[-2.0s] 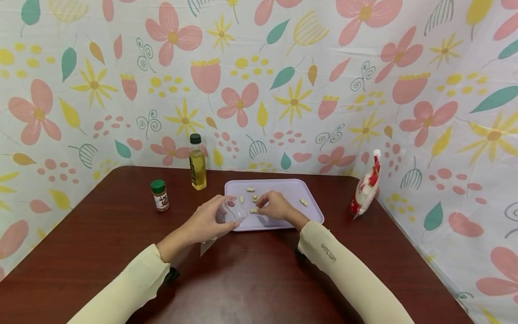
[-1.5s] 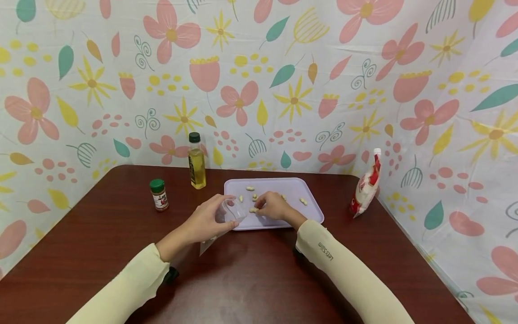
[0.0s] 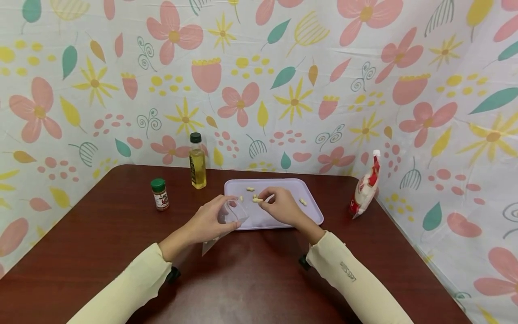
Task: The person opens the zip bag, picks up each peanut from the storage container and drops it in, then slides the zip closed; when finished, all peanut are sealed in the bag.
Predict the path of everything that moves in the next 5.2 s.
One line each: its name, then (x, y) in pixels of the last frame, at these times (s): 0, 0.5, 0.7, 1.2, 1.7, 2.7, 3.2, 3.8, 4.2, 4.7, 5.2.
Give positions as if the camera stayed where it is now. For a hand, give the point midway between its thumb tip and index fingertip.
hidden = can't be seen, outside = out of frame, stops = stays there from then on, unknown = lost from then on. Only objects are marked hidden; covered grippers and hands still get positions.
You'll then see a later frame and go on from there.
clear plastic zip bag: (229, 220) (230, 219) (231, 220) (236, 221) (242, 215) (242, 209) (240, 206) (240, 202) (239, 203) stops
peanut in shell: (257, 200) (254, 200) (252, 199) (262, 197) (270, 185) hidden hidden hidden hidden hidden hidden
left hand: (248, 211) (249, 211) (250, 212) (255, 212) (261, 206) (260, 201) (256, 200) (255, 195) (254, 198) (251, 199) (251, 200)
right hand: (266, 202) (262, 200) (260, 202) (266, 204) (273, 199) (273, 193) (300, 197) (294, 207) (289, 206) (289, 208) (289, 212)

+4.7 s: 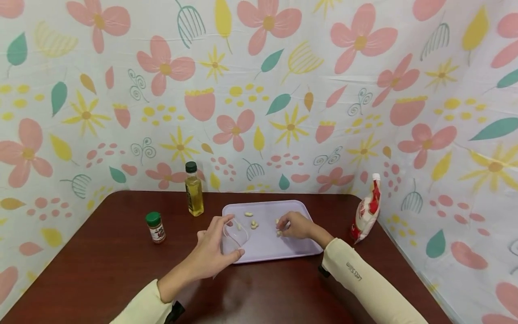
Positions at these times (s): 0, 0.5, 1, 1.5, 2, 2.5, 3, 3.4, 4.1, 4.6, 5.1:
peanut in shell: (279, 233) (279, 234) (278, 230) (276, 229) (271, 228) (259, 229) (253, 229) hidden hidden hidden hidden
right hand: (288, 233) (288, 237) (287, 232) (284, 232) (279, 230) (268, 230) (261, 229) (263, 231) (277, 227) (296, 233) (308, 230)

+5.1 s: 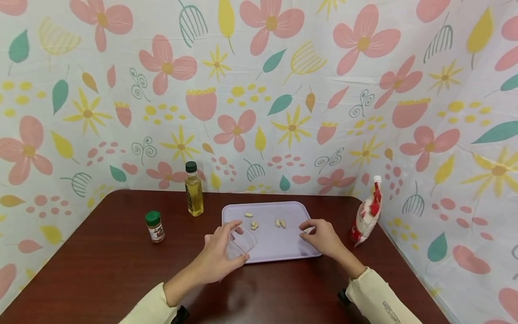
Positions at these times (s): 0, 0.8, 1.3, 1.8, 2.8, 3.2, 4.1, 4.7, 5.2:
peanut in shell: (303, 228) (303, 228) (303, 227) (302, 229) (287, 229) (275, 231) (256, 239) (249, 240) (244, 239)
right hand: (308, 231) (310, 228) (311, 230) (310, 231) (296, 231) (285, 231) (266, 237) (261, 236) (257, 236)

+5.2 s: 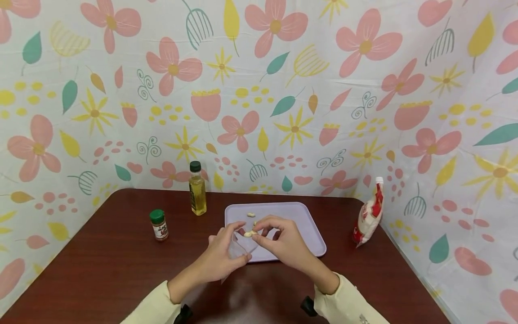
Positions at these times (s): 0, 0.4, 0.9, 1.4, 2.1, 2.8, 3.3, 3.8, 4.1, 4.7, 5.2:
right hand: (260, 235) (264, 235) (270, 227) (274, 223) (285, 221) (295, 220) (294, 223) stops

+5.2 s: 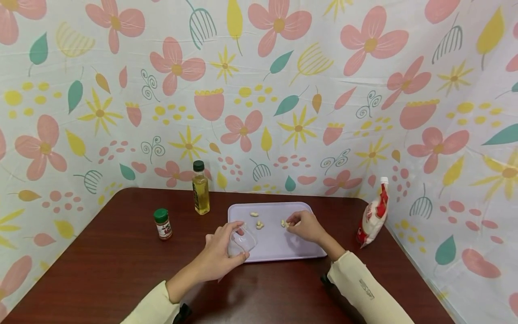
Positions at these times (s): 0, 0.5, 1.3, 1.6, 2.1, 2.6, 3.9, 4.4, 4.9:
peanut in shell: (286, 225) (279, 227) (258, 232) (253, 231) (248, 231) hidden hidden hidden hidden
right hand: (296, 227) (286, 229) (265, 235) (261, 235) (257, 234) (262, 231) (284, 217) (292, 219) (292, 223)

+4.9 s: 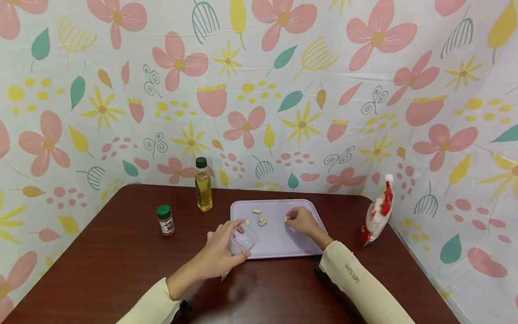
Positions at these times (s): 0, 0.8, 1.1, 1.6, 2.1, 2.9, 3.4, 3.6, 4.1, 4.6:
peanut in shell: (286, 220) (286, 220) (285, 220) (280, 221) (275, 224) (262, 227) (257, 230) (255, 230) hidden hidden
right hand: (295, 221) (294, 221) (294, 223) (288, 222) (282, 225) (270, 231) (264, 233) (264, 233) (263, 234) (268, 225)

